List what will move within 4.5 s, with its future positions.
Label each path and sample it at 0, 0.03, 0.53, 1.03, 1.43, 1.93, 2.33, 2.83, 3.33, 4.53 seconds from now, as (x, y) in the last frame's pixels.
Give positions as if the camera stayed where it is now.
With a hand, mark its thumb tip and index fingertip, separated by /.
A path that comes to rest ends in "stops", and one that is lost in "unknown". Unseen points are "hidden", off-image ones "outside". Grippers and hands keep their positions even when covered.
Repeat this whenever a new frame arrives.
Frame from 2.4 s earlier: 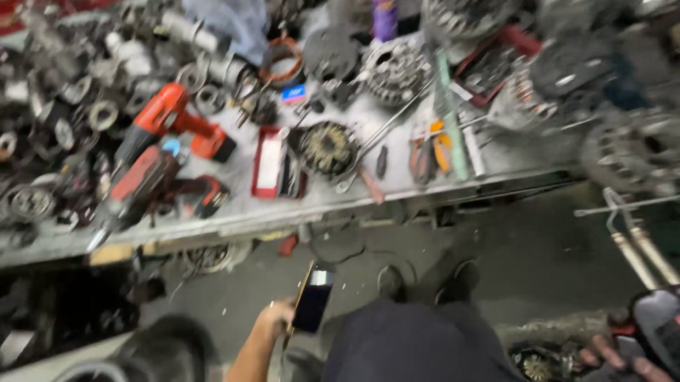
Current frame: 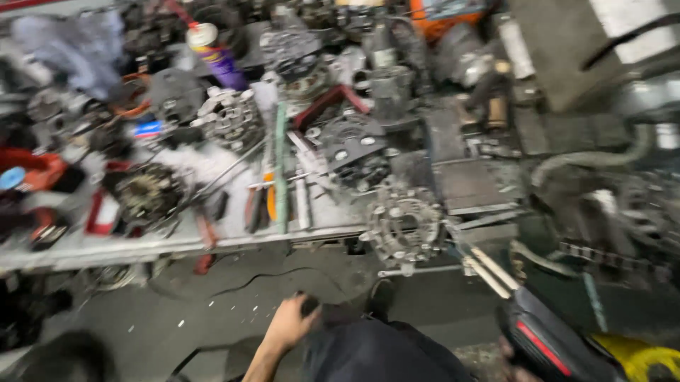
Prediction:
black soldering gun with red label: hidden hidden hidden hidden (570, 345) (535, 350) (561, 332) (563, 331) (557, 330) (569, 334)
black-handled screwdriver: (220, 205) (220, 205) (220, 205) (220, 205) (212, 219) (282, 237) (397, 238) (423, 215) (446, 194) (453, 215)
left hand: (318, 310)/(310, 302) (316, 301)/(308, 294) (248, 225)/(233, 226) (235, 226)/(223, 222) (219, 225)/(204, 222) (235, 230)/(242, 207) (374, 214)/(383, 231) (418, 180)/(420, 215) (478, 203)/(461, 193) (441, 187)/(447, 210)

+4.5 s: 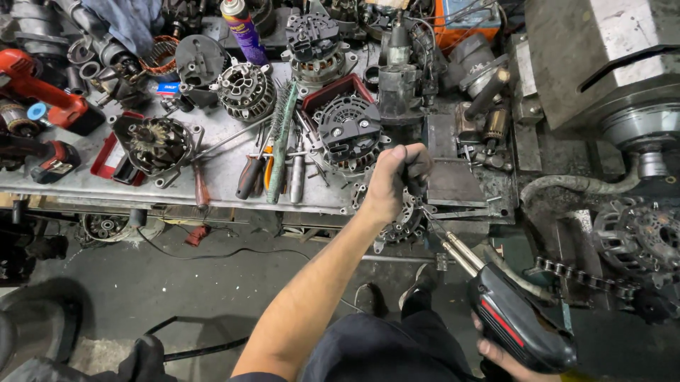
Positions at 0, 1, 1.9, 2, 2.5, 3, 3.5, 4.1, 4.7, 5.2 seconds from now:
black-handled screwdriver: (412, 180) hidden hidden hidden hidden (441, 173) (443, 176) (445, 179) (421, 180) (432, 147)
left hand: (399, 147)/(409, 176) (463, 154)/(458, 180) (429, 145)/(430, 158) (427, 145)/(428, 159) (465, 160)/(465, 169) (462, 156)/(465, 165) (474, 165)/(476, 168) (460, 158)/(466, 173) (431, 154)/(426, 173) (454, 140)/(450, 166)

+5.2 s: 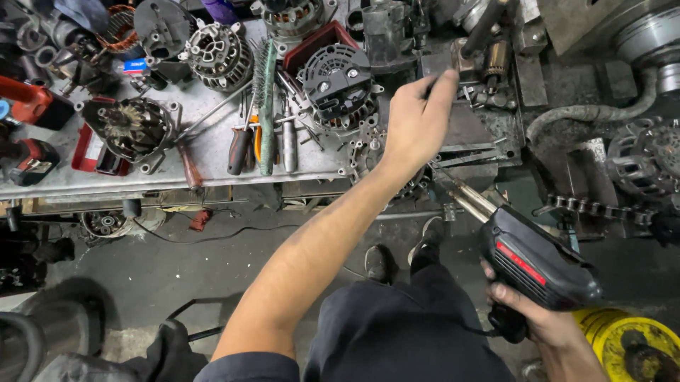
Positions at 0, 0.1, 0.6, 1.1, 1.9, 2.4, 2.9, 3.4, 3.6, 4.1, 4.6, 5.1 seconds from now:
black-handled screwdriver: (429, 90) (435, 92) hidden hidden hidden hidden hidden (457, 80) (452, 84) (439, 93) (427, 101) (446, 103)
left hand: (453, 76)/(451, 108) (458, 75)/(456, 101) (457, 108)/(445, 135) (482, 110)/(484, 128) (495, 114)/(487, 130) (483, 79)/(481, 102) (501, 97)/(485, 126) (487, 69)/(480, 92) (494, 72)/(481, 95) (491, 109)/(468, 140) (447, 94)/(446, 89) (446, 96)/(454, 111)
right hand: (493, 290)/(493, 260) (496, 291)/(497, 256) (497, 289)/(500, 254) (500, 292)/(501, 254) (499, 290)/(501, 252) (497, 288)/(499, 247) (498, 289)/(498, 250) (496, 286)/(497, 254) (492, 288)/(496, 251) (495, 292)/(498, 252) (495, 286)/(500, 245) (496, 290)/(497, 251)

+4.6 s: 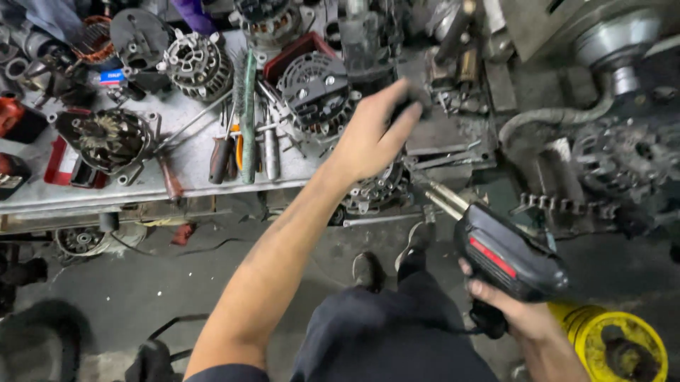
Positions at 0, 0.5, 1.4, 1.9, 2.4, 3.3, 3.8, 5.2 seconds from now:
black soldering gun with red label: (508, 254) (512, 257) (515, 251) (516, 251) (512, 252) (515, 247) (517, 248) (528, 249)
black-handled screwdriver: (402, 109) (420, 111) (411, 93) (405, 83) (426, 88) (437, 72) (403, 84) (319, 140)
left hand: (420, 102)/(419, 98) (420, 105)/(428, 118) (447, 108)/(456, 120) (417, 79)/(414, 80) (438, 91)/(445, 78) (433, 84)/(444, 81) (411, 87)/(412, 73) (303, 128)/(288, 115)
right hand: (474, 285)/(478, 245) (474, 289)/(475, 251) (480, 285)/(478, 252) (480, 286)/(480, 251) (477, 288)/(479, 255) (480, 283)/(479, 248) (480, 283)/(479, 250) (494, 287)/(490, 239)

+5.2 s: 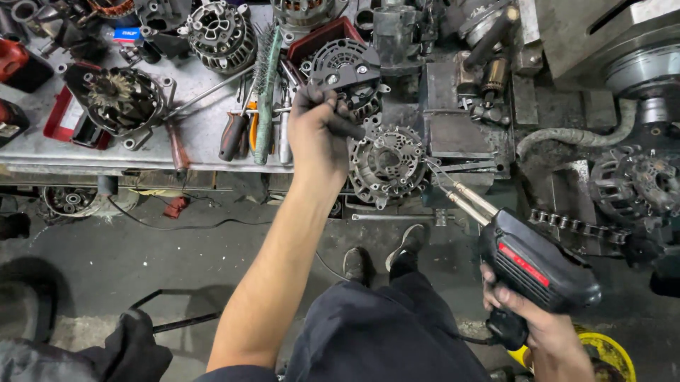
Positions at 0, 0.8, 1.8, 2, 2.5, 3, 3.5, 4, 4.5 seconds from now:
black soldering gun with red label: (538, 261) (568, 235) (559, 174) (558, 174) (562, 171) (560, 170) (562, 172) (560, 182) (563, 187)
black-handled screwdriver: (346, 127) (364, 195) (405, 208) (410, 205) (409, 208) (409, 203) (405, 205) stops
left hand: (332, 112)/(319, 97) (367, 216)/(349, 213) (416, 217)/(395, 202) (420, 213)/(399, 199) (418, 214)/(399, 199) (418, 208)/(399, 194) (415, 211)/(399, 195) (408, 210)/(392, 195) (410, 215)/(392, 194)
right hand: (501, 295)/(499, 248) (538, 280)/(526, 231) (542, 222)/(520, 189) (542, 224)/(518, 175) (542, 221)/(519, 167) (542, 219)/(520, 178) (541, 222)/(522, 167) (540, 227)/(517, 192) (537, 233)/(520, 178)

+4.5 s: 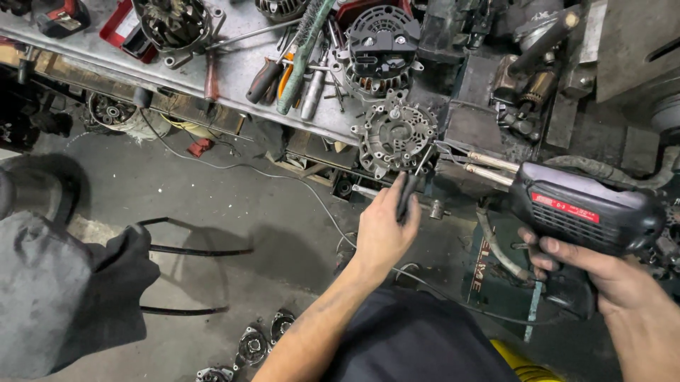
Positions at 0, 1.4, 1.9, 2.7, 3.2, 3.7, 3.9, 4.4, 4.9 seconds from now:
black soldering gun with red label: (583, 208) (571, 241) (564, 254) (532, 288) (527, 284) (526, 278) (540, 277) (551, 247) (546, 247)
black-handled screwdriver: (408, 190) (410, 191) (413, 189) (363, 192) (352, 197) (347, 198) (346, 195) (366, 180) (388, 159)
left hand: (414, 198)/(402, 173) (416, 199)/(408, 176) (417, 193)/(410, 176) (369, 197)/(365, 177) (359, 203)/(354, 182) (354, 204)/(351, 183) (353, 202)/(351, 180) (370, 189)/(366, 166) (396, 162)/(387, 145)
right hand: (540, 249)/(540, 190) (531, 277)/(541, 230) (518, 286)/(523, 236) (487, 309)/(498, 269) (476, 302)/(490, 264) (475, 297)/(490, 259) (487, 296)/(501, 255) (503, 272)/(508, 234) (508, 276)/(508, 241)

